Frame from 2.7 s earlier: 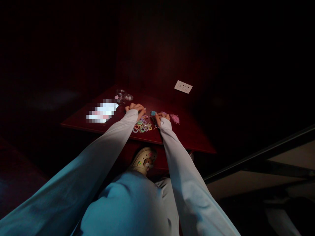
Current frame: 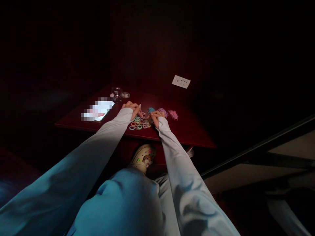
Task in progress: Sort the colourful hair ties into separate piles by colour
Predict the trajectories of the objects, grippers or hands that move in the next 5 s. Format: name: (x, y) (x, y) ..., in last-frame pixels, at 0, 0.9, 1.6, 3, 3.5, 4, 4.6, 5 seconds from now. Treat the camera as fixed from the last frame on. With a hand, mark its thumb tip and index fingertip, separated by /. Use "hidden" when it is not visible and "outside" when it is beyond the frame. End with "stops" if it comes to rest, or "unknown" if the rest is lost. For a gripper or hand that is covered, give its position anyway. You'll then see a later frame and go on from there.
purple hair tie: (148, 117) (143, 115) (144, 115) (158, 110) hidden hidden hidden hidden
left hand: (140, 105)/(140, 116) (139, 104)/(138, 115) (142, 108)/(142, 111) (134, 105)/(135, 109) (130, 104)/(132, 106) (132, 99)/(136, 105) (138, 98)/(140, 109) (138, 97)/(140, 109)
right hand: (149, 112)/(145, 119) (140, 117)/(141, 118) (144, 111)/(145, 115) (157, 106)/(157, 108) (153, 107)/(155, 114) unknown

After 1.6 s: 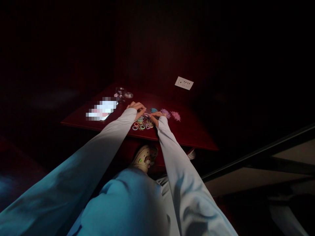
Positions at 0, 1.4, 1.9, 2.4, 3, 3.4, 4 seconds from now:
purple hair tie: (147, 115) (161, 111) hidden hidden hidden hidden hidden
left hand: (145, 109)/(145, 112) (138, 106)/(139, 109) (133, 104)/(136, 106) (136, 100)/(139, 106) (141, 98)/(143, 109) (141, 98)/(143, 109) (145, 109)/(146, 110)
right hand: (147, 111)/(148, 116) (159, 107)/(160, 109) (156, 107)/(158, 115) unknown

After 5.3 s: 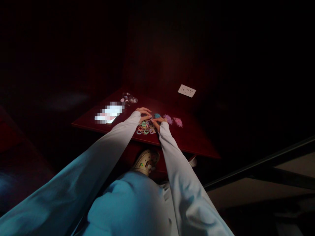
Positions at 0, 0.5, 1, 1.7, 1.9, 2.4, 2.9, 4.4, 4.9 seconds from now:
purple hair tie: (151, 120) (166, 117) (166, 117) (168, 117) hidden hidden hidden hidden hidden
left hand: (151, 116)/(150, 117) (142, 110)/(144, 108) (142, 110)/(144, 109) (141, 110)/(145, 111) (141, 114)/(145, 116) (134, 116)/(139, 116) (141, 117)/(144, 117) (140, 112)/(142, 121) (137, 110)/(142, 118)
right hand: (151, 117)/(150, 122) (165, 116)/(164, 118) (168, 115)/(166, 118) (173, 116)/(166, 119) (167, 120)/(160, 122) (149, 120)/(145, 122) (150, 120)/(147, 123) (149, 120)/(148, 120) (146, 120)/(147, 119)

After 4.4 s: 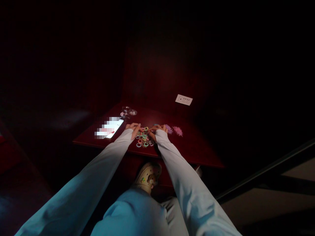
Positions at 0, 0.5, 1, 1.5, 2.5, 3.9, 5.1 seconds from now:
purple hair tie: hidden (145, 129) (146, 127) (146, 128) (161, 124) hidden hidden
left hand: (139, 125)/(142, 133) (137, 123)/(141, 130) (144, 130)/(146, 130) (143, 130)/(145, 132) (143, 132)/(143, 131) (138, 133)/(141, 133) (143, 139)/(141, 140)
right hand: (148, 132)/(147, 132) (146, 131)/(147, 130) (144, 125)/(146, 128) (143, 124)/(146, 128) (159, 121)/(160, 124) (144, 137)/(145, 135) (150, 138)/(150, 138)

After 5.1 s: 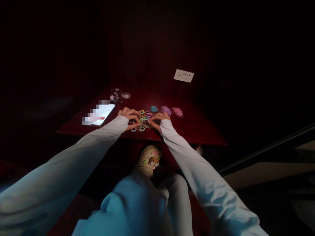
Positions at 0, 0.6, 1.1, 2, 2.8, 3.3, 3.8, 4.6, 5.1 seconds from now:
purple hair tie: hidden hidden hidden hidden hidden hidden (143, 128) (145, 121) (161, 105)
left hand: (140, 124)/(138, 124) (144, 123)/(144, 123) (146, 126)/(145, 125) (147, 123)/(146, 123) (140, 117)/(139, 121) (139, 123)/(138, 122) (142, 127)/(140, 125) (141, 119)/(142, 120) (131, 108)/(135, 111)
right hand: (148, 122)/(148, 121) (148, 125)/(147, 123) (146, 127)/(147, 125) (145, 121)/(147, 123) (144, 127)/(142, 125) (143, 128)/(142, 125) (141, 126)/(143, 125) (144, 122)/(144, 121) (157, 102)/(160, 105)

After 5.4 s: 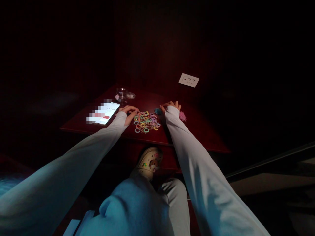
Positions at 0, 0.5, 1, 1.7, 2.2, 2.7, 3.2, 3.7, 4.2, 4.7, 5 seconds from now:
left hand: (135, 110)/(137, 112) (139, 122)/(142, 120) (139, 121)/(141, 120) (143, 119)/(144, 119) (145, 119)/(147, 117) (141, 116)/(142, 116) (143, 122)/(145, 120) (144, 120)/(144, 119) stops
right hand: (160, 105)/(161, 108) (148, 123)/(147, 121) (145, 123)/(145, 121) (144, 114)/(145, 119) (144, 115)/(145, 118) (147, 120)/(147, 119) (145, 123)/(146, 123) (146, 116)/(148, 117) (144, 124)/(147, 122) (145, 119)/(148, 121) (146, 118)/(148, 120)

